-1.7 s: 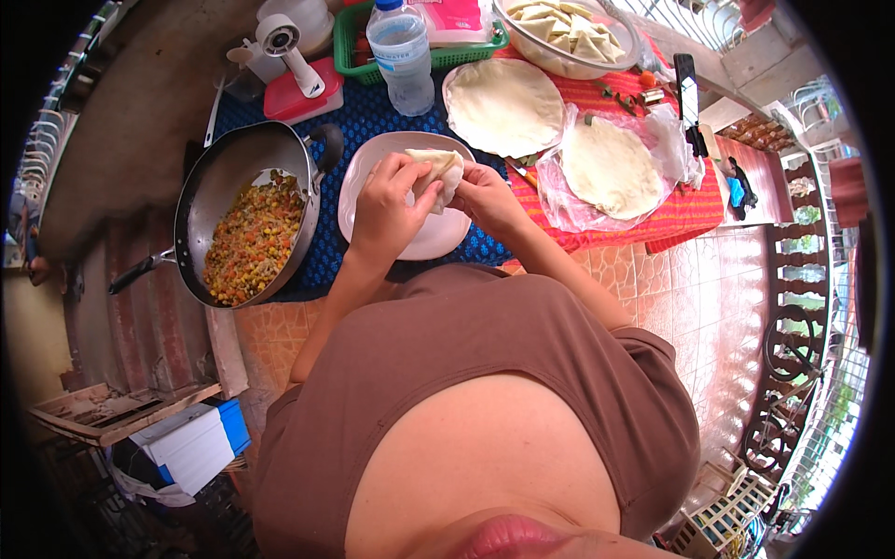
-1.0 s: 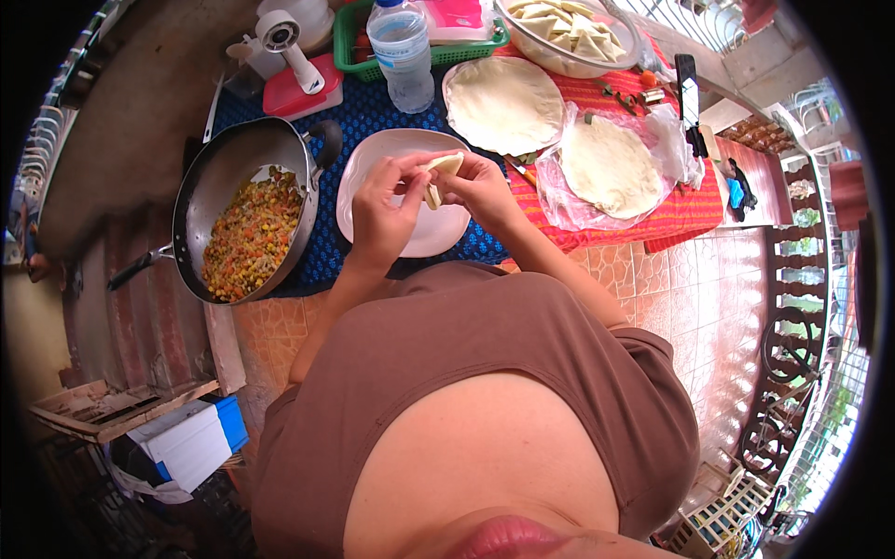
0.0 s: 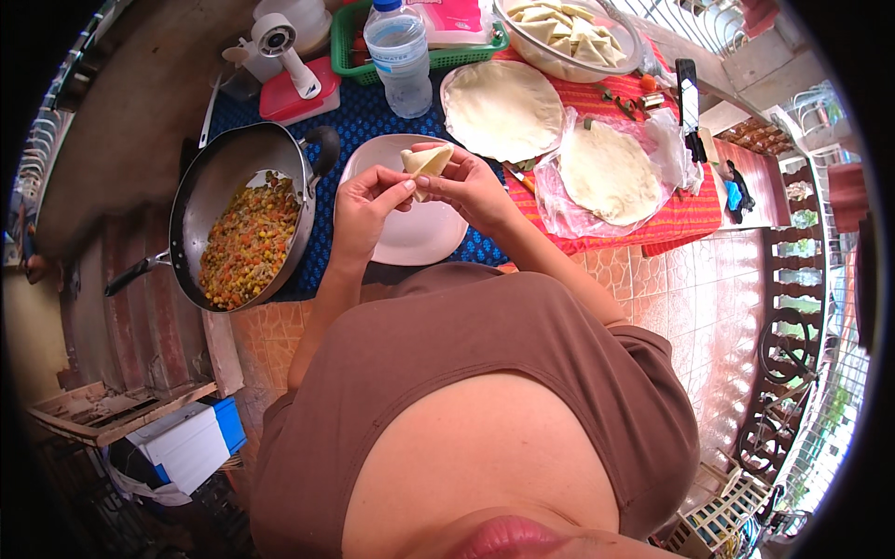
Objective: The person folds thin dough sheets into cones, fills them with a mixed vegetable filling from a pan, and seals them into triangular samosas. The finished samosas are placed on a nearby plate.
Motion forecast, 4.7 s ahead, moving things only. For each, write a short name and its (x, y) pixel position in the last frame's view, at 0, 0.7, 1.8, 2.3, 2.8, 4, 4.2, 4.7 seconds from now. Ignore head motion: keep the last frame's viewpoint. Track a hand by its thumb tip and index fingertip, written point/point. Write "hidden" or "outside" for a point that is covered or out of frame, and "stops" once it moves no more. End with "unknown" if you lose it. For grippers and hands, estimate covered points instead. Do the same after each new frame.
folded triangular samosa: (427, 164) (421, 176) (427, 175) (413, 165) (425, 175) (573, 22) (571, 11) hidden
left hand: (407, 181)/(409, 179) (389, 162)/(408, 153) (408, 160)/(425, 153) (409, 157)/(406, 158) (424, 163)/(432, 166) (454, 197)/(429, 152) (463, 199)/(449, 161) (457, 196)/(450, 170)
right hand: (423, 178)/(416, 151) (419, 188)/(407, 150) (429, 183)/(413, 158) (430, 186)/(431, 133) (439, 183)/(439, 144) (583, 34)/(579, 20) (580, 9)/(575, 3) (576, 85)/(567, 76)

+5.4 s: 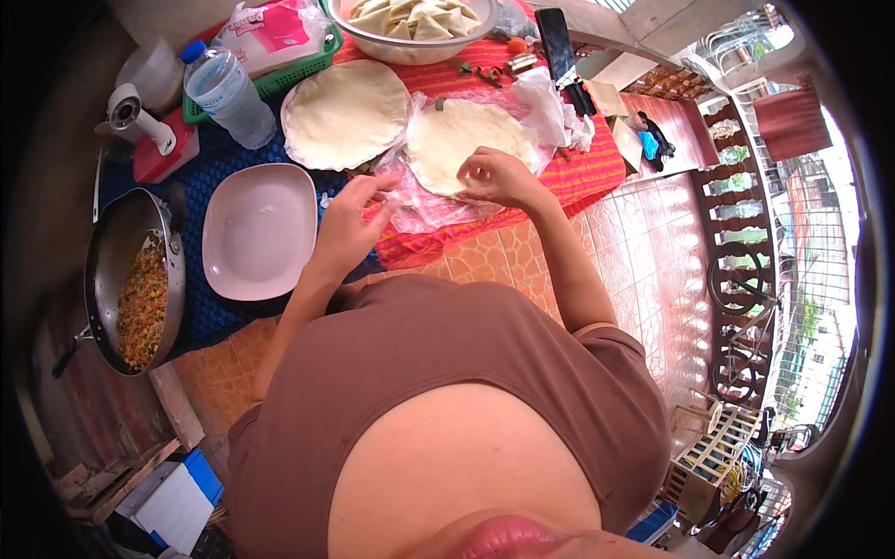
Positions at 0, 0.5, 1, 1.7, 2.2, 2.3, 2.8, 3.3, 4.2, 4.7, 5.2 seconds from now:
thin round dough wrapper: (347, 113) (346, 111) (324, 87) (332, 164) (308, 155) (311, 154) (258, 189) (255, 209) (264, 232) (265, 218) (268, 220)
folded thin dough sheet: hidden hidden hidden hidden (362, 223) (364, 222) (367, 192) (352, 88) stops
left hand: (394, 206)/(397, 184) (340, 170)/(338, 160) (332, 146)/(287, 109) (295, 194)/(301, 130) (312, 213)/(298, 139) (319, 210)/(299, 136) (218, 187)/(222, 167) (196, 206)/(216, 178) (245, 267)/(254, 257) (235, 254)/(236, 234) (239, 265)/(226, 229)
right hand: (465, 195)/(465, 177) (366, 167)/(360, 155) (354, 90)/(358, 85) (302, 92)/(307, 96) (297, 174)/(274, 134) (301, 173)/(276, 131) (360, 159)/(365, 124) (338, 85)/(344, 32) (326, 226)/(303, 224) (304, 225)/(312, 221) (309, 218)/(306, 210)

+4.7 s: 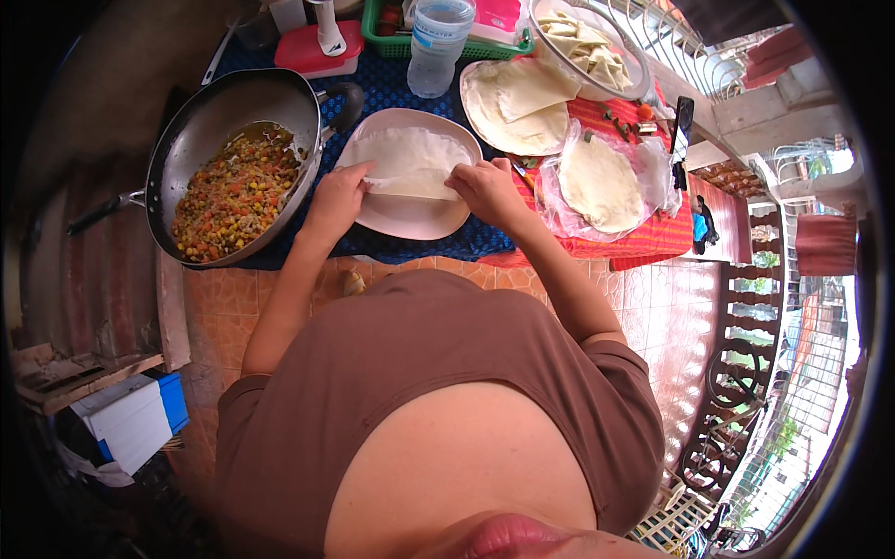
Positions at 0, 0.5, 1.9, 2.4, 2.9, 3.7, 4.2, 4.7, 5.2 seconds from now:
thin round dough wrapper: (408, 164) (407, 167) (408, 163) (407, 174) (414, 177) (424, 177) (428, 182) (480, 162) (452, 155)
left hand: (363, 185)/(372, 165) (359, 197)/(363, 156) (465, 240)/(454, 190) (440, 233)/(440, 186) (389, 189)/(421, 160) (416, 192)/(431, 167) (434, 165)/(436, 157) (447, 155)/(463, 146) (419, 140)/(443, 136)
right hand: (450, 186)/(456, 186) (452, 182)/(453, 174) (454, 165)/(443, 139) (461, 173)/(437, 170) (462, 168)/(441, 155) (453, 181)/(461, 173) (459, 172)/(466, 160) (474, 171)/(449, 160) (451, 153)/(448, 133)

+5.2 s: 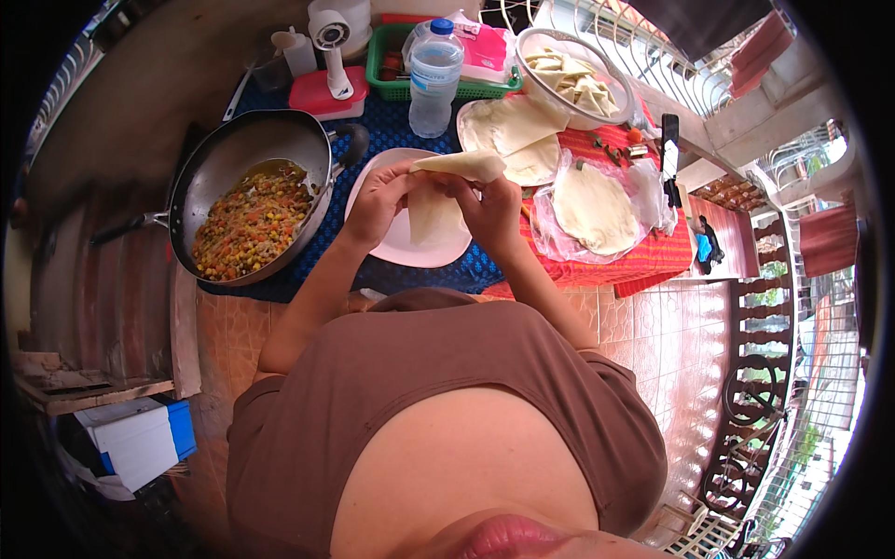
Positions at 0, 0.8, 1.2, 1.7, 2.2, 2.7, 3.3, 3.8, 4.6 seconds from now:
thin round dough wrapper: (447, 184) (367, 167) (258, 187) (186, 203) (180, 209) (199, 209) (215, 203) (260, 189) (255, 189)
metal spoon: hidden hidden hidden (300, 191) (325, 211) (293, 207) (279, 169) (243, 172) (235, 170)
left hand: (417, 172)/(439, 168) (331, 162)/(355, 132) (224, 187)/(252, 153) (143, 225)/(153, 199) (142, 232)/(141, 210) (161, 230)/(166, 203) (181, 224)/(188, 196) (224, 204)/(237, 180) (213, 189)/(231, 172)
right hand: (446, 182)/(443, 165) (372, 174)/(358, 156) (286, 204)/(274, 196) (287, 205)/(277, 194) (329, 195)/(326, 197) (296, 202)/(283, 205) (285, 163)/(277, 166) (263, 176)/(249, 172) (264, 144)/(244, 151)

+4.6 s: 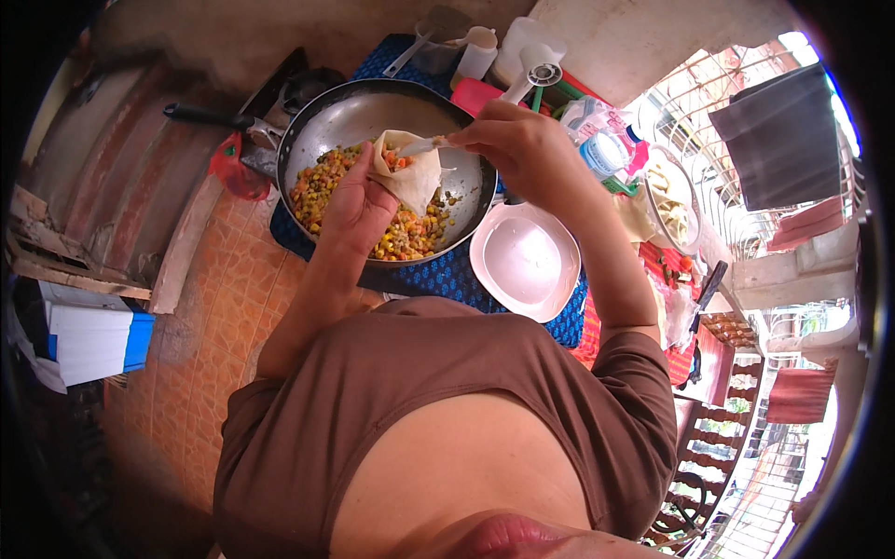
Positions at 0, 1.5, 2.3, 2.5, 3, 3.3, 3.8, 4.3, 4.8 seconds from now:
thin round dough wrapper: (407, 169) (429, 174) (541, 281) (536, 278) (535, 267) (540, 261) (559, 263) (559, 265) (548, 273)
metal spoon: (421, 145) hidden (458, 198) stops
left hand: (362, 142)/(385, 135) (403, 155)/(408, 133) (546, 276)/(544, 257) (540, 273)/(539, 261) (531, 264)/(528, 261) (529, 263)/(536, 245) (533, 265)/(551, 240) (544, 282)/(559, 265) (551, 243)/(545, 248)
right hand: (482, 148)/(458, 140) (466, 227)/(456, 223) (553, 268)/(540, 271) (545, 267)/(534, 267) (551, 263)/(536, 256) (555, 259)/(545, 245) (572, 278)/(582, 232) (567, 280)/(583, 232) (558, 275)/(571, 232)

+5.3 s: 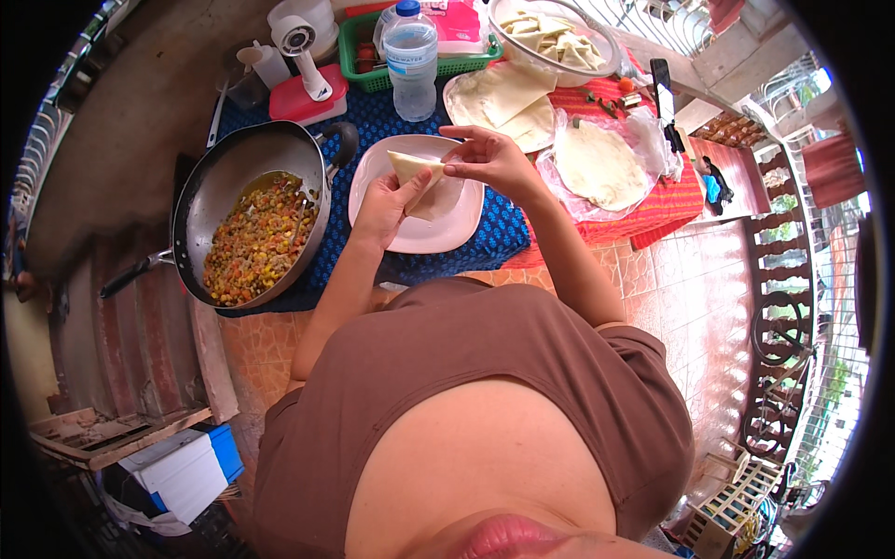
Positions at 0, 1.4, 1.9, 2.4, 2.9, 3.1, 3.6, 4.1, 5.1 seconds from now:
thin round dough wrapper: (421, 179) (410, 182) (427, 202) (418, 197) (424, 174) (428, 172) (435, 173) stops
left hand: (423, 169)/(430, 168) (420, 172)/(419, 167) (429, 194)/(414, 174) (413, 188)/(409, 188) (414, 179)/(420, 172) (416, 173)/(420, 168) (426, 173)/(420, 170) (428, 191)/(416, 195) (418, 156)/(440, 182)
right hand: (446, 170)/(442, 132) (428, 177)/(442, 144) (434, 189)/(441, 184) (429, 177)/(432, 165) (423, 174)/(423, 163) (432, 171)/(428, 157) (424, 176)/(418, 162) (426, 181)/(428, 165) (437, 175)/(416, 151)

